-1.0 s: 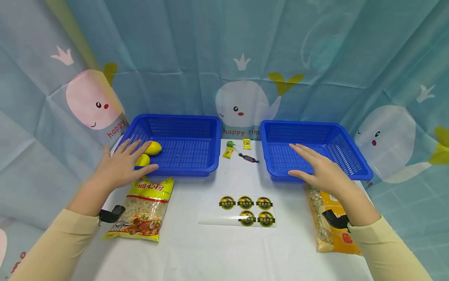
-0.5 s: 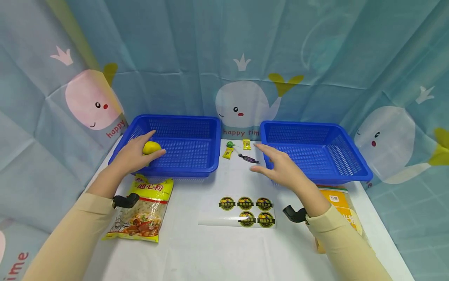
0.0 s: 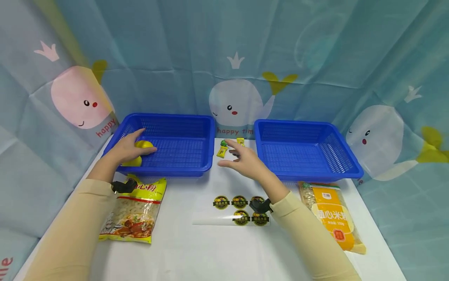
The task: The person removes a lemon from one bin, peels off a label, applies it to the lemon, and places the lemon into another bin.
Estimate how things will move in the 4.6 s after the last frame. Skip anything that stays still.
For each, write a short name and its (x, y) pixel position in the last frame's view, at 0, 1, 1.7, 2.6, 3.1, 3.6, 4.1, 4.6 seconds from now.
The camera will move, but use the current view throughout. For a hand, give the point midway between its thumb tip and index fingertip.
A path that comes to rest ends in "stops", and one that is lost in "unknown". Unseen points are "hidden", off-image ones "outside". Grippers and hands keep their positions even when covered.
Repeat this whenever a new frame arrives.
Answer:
yellow lemon: (145, 146) (152, 150) (153, 142) (194, 162) (220, 174) (232, 182) (235, 176) (236, 176)
left hand: (144, 138) (145, 148) (146, 140) (187, 161) (211, 174) (223, 183) (227, 177) (226, 176)
right hand: (216, 151) (201, 158) (204, 158) (209, 160) (222, 172) (234, 182) (235, 175) (236, 175)

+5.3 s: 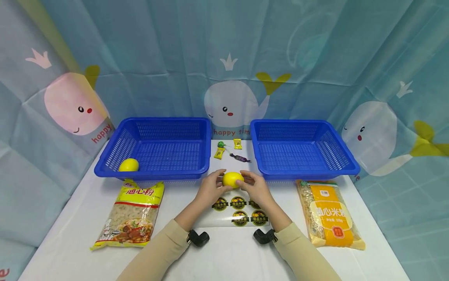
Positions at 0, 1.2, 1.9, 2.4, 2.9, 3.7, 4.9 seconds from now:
yellow lemon: (233, 180) (233, 180) (233, 180) (233, 180) (233, 180) (232, 180) (229, 192)
round black and gold label: (220, 205) (220, 205) (224, 204) (221, 196) (216, 194) (216, 194) (221, 193)
left hand: (225, 179) (216, 198) (222, 201) (214, 196) (211, 194) (211, 194) (218, 190)
right hand: (234, 177) (231, 206) (232, 205) (232, 204) (232, 201) (224, 181) (226, 188)

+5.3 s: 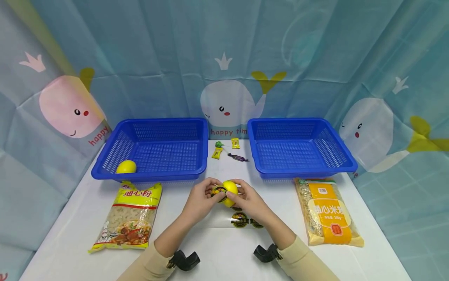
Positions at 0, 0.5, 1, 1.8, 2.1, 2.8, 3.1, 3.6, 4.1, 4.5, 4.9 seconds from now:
round black and gold label: (220, 194) (223, 192) (228, 191) (228, 191) (228, 191) (229, 192) (230, 192) (231, 193) (234, 194) (234, 194) (228, 192)
left hand: (219, 191) (217, 194) (219, 194) (226, 192) (226, 193) (226, 195) (227, 196) (227, 196) (228, 198) (228, 199) (224, 194)

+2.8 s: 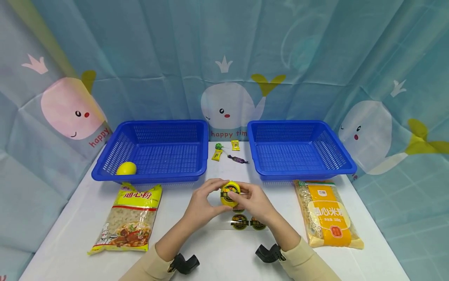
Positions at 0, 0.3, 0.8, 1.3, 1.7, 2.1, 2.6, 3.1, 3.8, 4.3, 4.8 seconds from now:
round black and gold label: (229, 194) (230, 194) (231, 194) (234, 195) (234, 196) (228, 193) (226, 197) (227, 193) (224, 192) (221, 189) (223, 188)
left hand: (226, 197) (227, 198) (227, 198) (228, 200) (228, 200) (224, 196) (217, 192) (225, 195) (224, 194) (221, 192) (222, 191)
right hand: (223, 191) (223, 192) (221, 192) (221, 195) (220, 196) (223, 189) (224, 191) (227, 192) (253, 181) (311, 157) (348, 156)

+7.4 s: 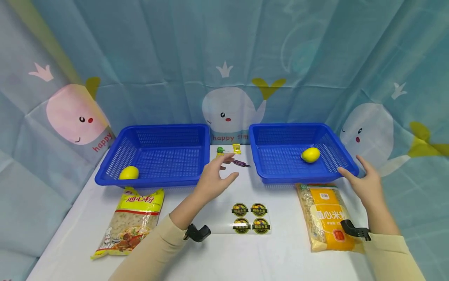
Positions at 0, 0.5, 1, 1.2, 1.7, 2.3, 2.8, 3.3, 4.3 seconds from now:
yellow lemon: (128, 174) (128, 174) (128, 174) (128, 174) (128, 174) (132, 172) (137, 171) (146, 160) (181, 169)
left hand: (232, 165) (198, 163) (167, 160) (157, 159) (132, 157) (123, 169) (133, 171) (141, 158) (175, 166)
right hand: (349, 161) (308, 145) (264, 147) (251, 145) (217, 152) (197, 163) (196, 166) (196, 166) (205, 165)

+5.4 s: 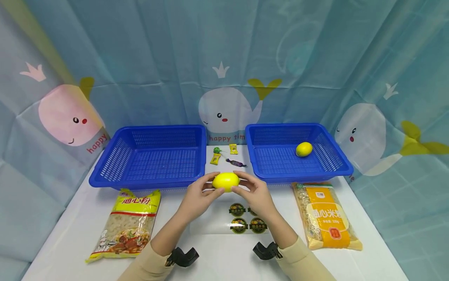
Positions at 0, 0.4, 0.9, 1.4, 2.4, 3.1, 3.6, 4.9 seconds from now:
left hand: (218, 182) (222, 187) (221, 182) (219, 182) (218, 182) (215, 183) (216, 185) (217, 197)
right hand: (228, 182) (231, 187) (230, 182) (229, 182) (231, 179) (230, 180) (229, 181) (243, 210)

